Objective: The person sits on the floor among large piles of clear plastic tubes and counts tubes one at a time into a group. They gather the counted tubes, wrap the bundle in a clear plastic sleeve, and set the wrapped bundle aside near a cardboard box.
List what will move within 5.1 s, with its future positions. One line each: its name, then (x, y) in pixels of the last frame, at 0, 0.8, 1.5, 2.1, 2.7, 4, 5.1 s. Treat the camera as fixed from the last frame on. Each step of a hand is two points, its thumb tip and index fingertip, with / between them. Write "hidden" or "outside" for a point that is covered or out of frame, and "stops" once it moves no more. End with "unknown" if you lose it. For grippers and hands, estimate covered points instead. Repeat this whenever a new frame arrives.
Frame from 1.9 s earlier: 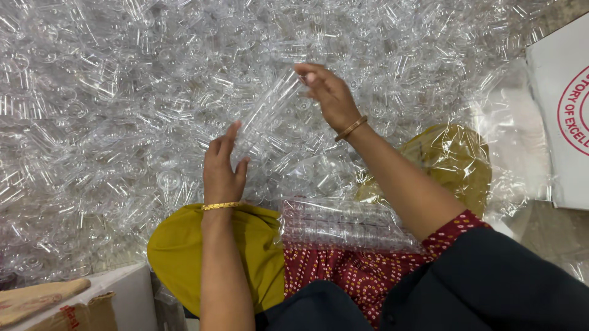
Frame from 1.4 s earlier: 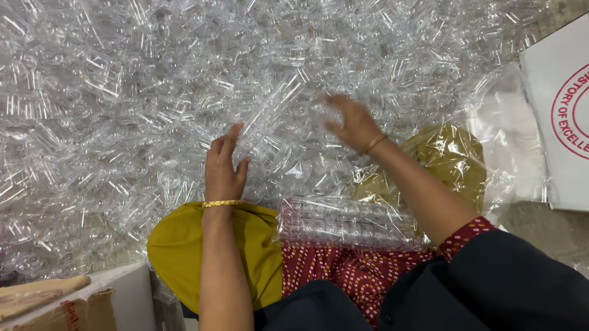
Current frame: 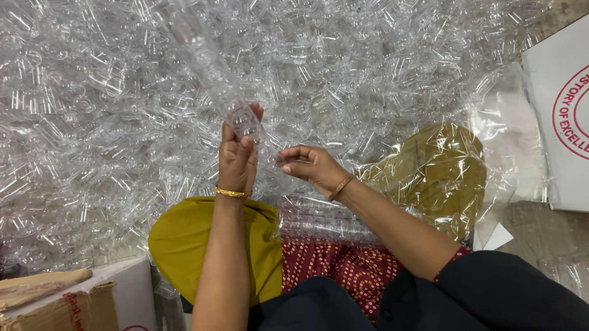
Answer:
stack of clear plastic tubes: (208, 66) (247, 81) (285, 106) (269, 146) (266, 132) (290, 120) (325, 108)
left hand: (249, 136)/(239, 104) (278, 152)/(281, 126) (295, 167)/(298, 138) (208, 125)/(219, 95) (208, 102)/(204, 82) (241, 128)/(238, 108) (284, 106)/(286, 103)
right hand: (289, 168)/(282, 155) (301, 168)/(302, 169) (309, 172)/(304, 152) (303, 183)/(306, 155) (306, 177)/(308, 151) (327, 181)/(331, 152) (361, 162)/(366, 133)

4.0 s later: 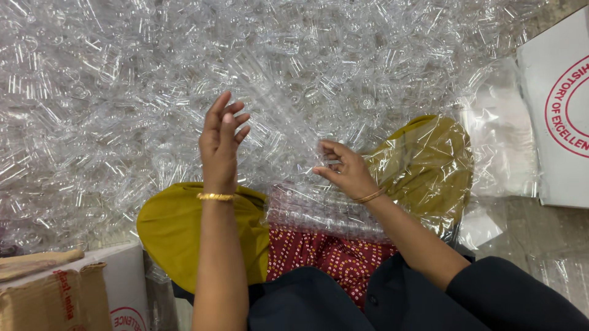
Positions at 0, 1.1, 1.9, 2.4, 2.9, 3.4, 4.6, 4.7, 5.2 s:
stack of clear plastic tubes: (281, 110) (313, 98) (505, 175) (395, 181) hidden hidden hidden hidden hidden
stack of clear plastic tubes: hidden hidden hidden hidden hidden hidden (279, 147) (278, 152) (271, 172)
clear plastic sleeve of tubes: (350, 204) (350, 204) (371, 200) (374, 201) (347, 205) stops
left hand: (229, 116)/(227, 96) (272, 95)/(275, 93) (436, 153)/(450, 118) (523, 232)/(560, 212) (267, 131)/(269, 111) (254, 126)/(261, 110) (276, 142)/(275, 125) (287, 155)/(277, 125) (277, 156)/(273, 120)
right hand: (316, 171)/(321, 143) (348, 152)/(354, 124) (564, 202)/(569, 172) (429, 205)/(461, 171) (498, 129)/(505, 121) (324, 128)/(318, 106) (322, 137)/(318, 129) (325, 137)/(322, 129) (325, 125)/(323, 121)

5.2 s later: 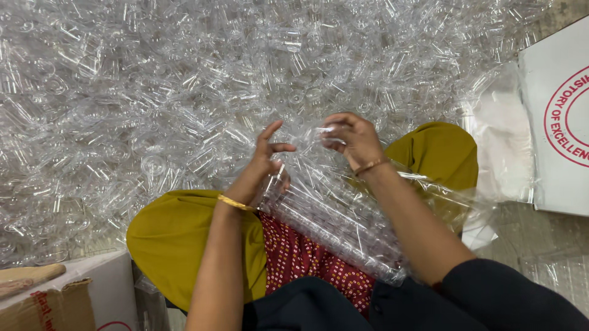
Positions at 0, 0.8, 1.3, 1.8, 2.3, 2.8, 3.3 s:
stack of clear plastic tubes: (273, 179) (264, 172) (268, 166) (270, 165) (266, 159) (265, 155) (272, 144)
left hand: (280, 162)/(275, 122) (257, 138)/(275, 122) (260, 140)/(273, 122) (263, 138)/(274, 119) (265, 146)/(259, 110) (257, 134)/(268, 123) (278, 149)/(264, 109)
right hand: (330, 128)/(328, 124) (353, 81)/(357, 72) (312, 125)/(308, 107) (311, 114)/(309, 108) (310, 97)/(301, 91) (302, 119)/(306, 97) (301, 106)/(298, 113)

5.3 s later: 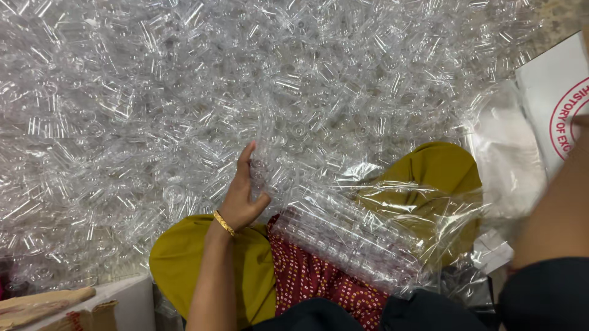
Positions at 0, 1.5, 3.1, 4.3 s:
stack of clear plastic tubes: (263, 147) (213, 122) (225, 126) (283, 171)
left hand: (267, 195)/(252, 147) (239, 163)/(214, 136) (259, 156)/(241, 128) (234, 138)/(220, 113)

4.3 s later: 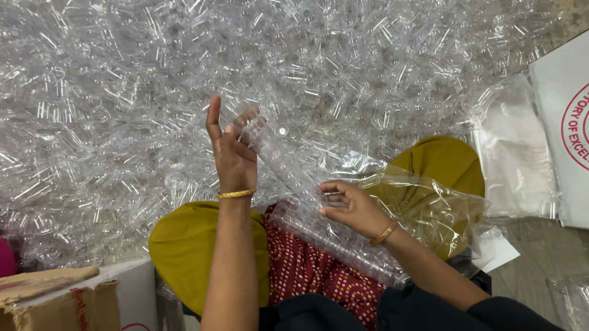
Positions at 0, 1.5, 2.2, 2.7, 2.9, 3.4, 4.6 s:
stack of clear plastic tubes: (281, 161) (307, 125) (319, 147) (559, 127) outside (457, 212) hidden
clear plastic sleeve of tubes: (368, 230) (368, 230) (368, 230) (373, 221) (363, 213) (368, 216) (370, 218)
left hand: (231, 126)/(219, 100) (310, 198)/(292, 146) (302, 214)/(292, 158) (491, 224)/(479, 160) (484, 245)/(519, 229) (506, 271)/(564, 235) (280, 165)/(270, 147)
right hand: (320, 214)/(320, 190) (325, 185)/(324, 160) (350, 129)/(358, 82) (511, 210)/(535, 187) outside (545, 273)/(559, 253) (535, 149)/(538, 135)

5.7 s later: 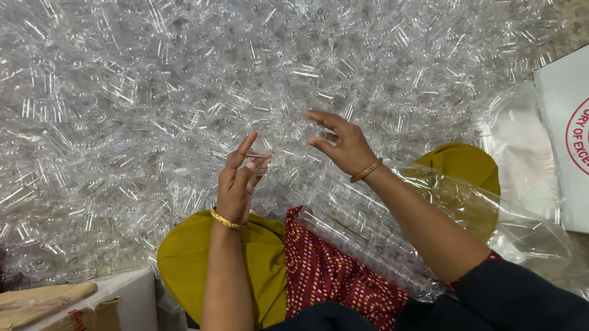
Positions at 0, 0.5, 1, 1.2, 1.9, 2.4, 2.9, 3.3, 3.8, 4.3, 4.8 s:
short stack of clear plastic tubes: hidden hidden hidden (251, 157) (282, 166) (292, 170) (277, 165) (278, 165) (282, 166) (288, 172) (293, 185)
single clear plastic tube: (256, 161) (282, 161) hidden hidden hidden hidden hidden hidden hidden hidden hidden
single clear plastic tube: hidden hidden hidden hidden (357, 124) (325, 162) hidden hidden hidden hidden hidden
single clear plastic tube: hidden hidden hidden hidden hidden hidden hidden hidden (345, 108) (311, 143) (313, 154)
left hand: (252, 163)/(251, 136) (277, 167)/(276, 140) (259, 183)/(258, 165) (262, 159)/(249, 135) (275, 157)/(284, 145) (306, 180)/(301, 161) (283, 158)/(275, 142) (270, 150)/(281, 145) (270, 148)/(285, 147) (299, 165)/(297, 162) (290, 162)/(309, 176)
right hand: (309, 144)/(304, 114) (303, 166)/(296, 150) outside (393, 110)/(395, 94) (364, 124)/(352, 111) (329, 163)/(326, 150) (466, 113)/(462, 96) (456, 78)/(447, 82) (345, 119)/(349, 101) (319, 145)/(311, 128) (324, 156)/(316, 146)

